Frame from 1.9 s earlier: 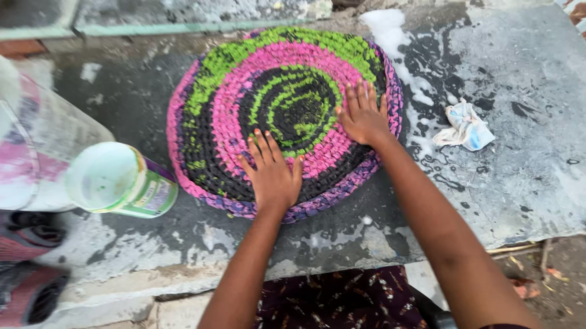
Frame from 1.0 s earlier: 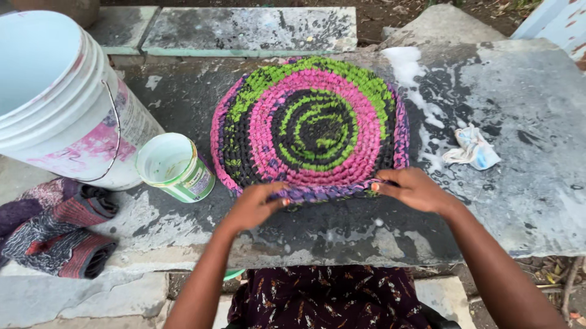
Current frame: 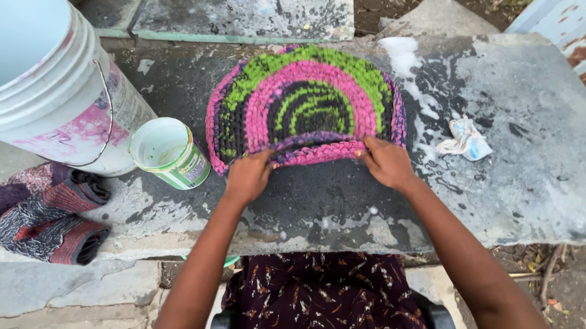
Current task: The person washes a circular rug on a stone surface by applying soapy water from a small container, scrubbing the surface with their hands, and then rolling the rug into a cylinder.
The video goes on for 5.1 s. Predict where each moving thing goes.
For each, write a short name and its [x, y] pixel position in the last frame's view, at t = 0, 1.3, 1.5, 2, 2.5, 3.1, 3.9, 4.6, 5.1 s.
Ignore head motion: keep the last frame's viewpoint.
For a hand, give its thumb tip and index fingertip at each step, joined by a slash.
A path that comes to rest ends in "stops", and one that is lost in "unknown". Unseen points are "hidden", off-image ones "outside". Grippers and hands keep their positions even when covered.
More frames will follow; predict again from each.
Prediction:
pink, green and black round braided rug: [306, 108] [305, 115] [305, 113] [309, 102] [309, 99] [308, 92] [306, 88] stops
left hand: [273, 166]/[271, 154] [257, 161]/[252, 142] [246, 139]/[243, 134] [250, 99]/[242, 105] [267, 112]/[258, 99] [263, 120]/[256, 102] [262, 85]/[246, 79] [269, 115]/[260, 85] [267, 112]/[262, 86]
right hand: [358, 155]/[365, 148] [357, 168]/[356, 145] [360, 152]/[357, 139] [361, 106]/[366, 114] [364, 103]/[369, 104] [342, 125]/[351, 99] [345, 89]/[358, 93] [341, 127]/[353, 93] [340, 113]/[354, 79]

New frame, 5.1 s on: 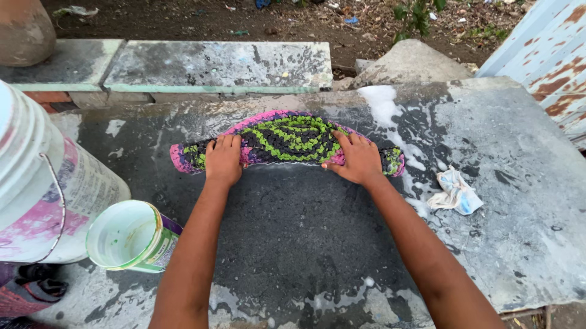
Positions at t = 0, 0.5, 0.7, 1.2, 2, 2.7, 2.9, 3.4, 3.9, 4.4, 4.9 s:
pink, green and black round braided rug: [289, 141] [294, 167] [296, 178] [298, 168] [302, 179] [301, 183] [301, 180] [299, 179] [296, 182] [292, 175] [286, 179]
left hand: [245, 165]/[238, 138] [240, 186]/[241, 168] [237, 187]/[243, 163] [242, 156]/[244, 135] [287, 159]/[269, 172] [346, 166]/[332, 152] [352, 165]/[332, 158] [348, 159]/[329, 159] [345, 160]/[325, 160] [342, 145]/[324, 153] [337, 149]/[319, 157]
right hand: [324, 168]/[337, 132] [338, 188]/[349, 165] [341, 185]/[348, 181] [341, 161]/[343, 142] [345, 154]/[351, 165] [347, 153]/[350, 159] [352, 158]/[353, 157] [374, 157]/[381, 166] [371, 163]/[376, 158] [358, 144]/[365, 153] [344, 153]/[348, 150]

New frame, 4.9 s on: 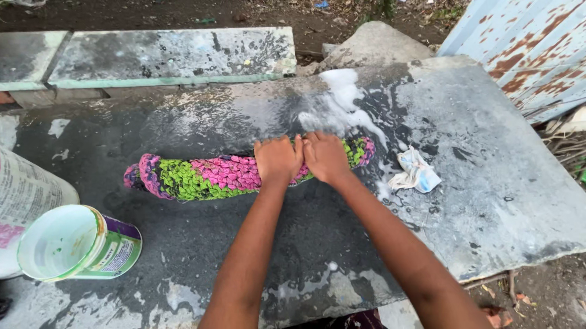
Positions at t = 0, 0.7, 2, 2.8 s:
left hand: [300, 137]/[284, 146] [295, 135]/[283, 138] [266, 159]/[245, 143] [252, 156]/[241, 148]
right hand: [309, 141]/[313, 137] [300, 128]/[305, 136] [273, 132]/[279, 139] [242, 143]/[252, 144]

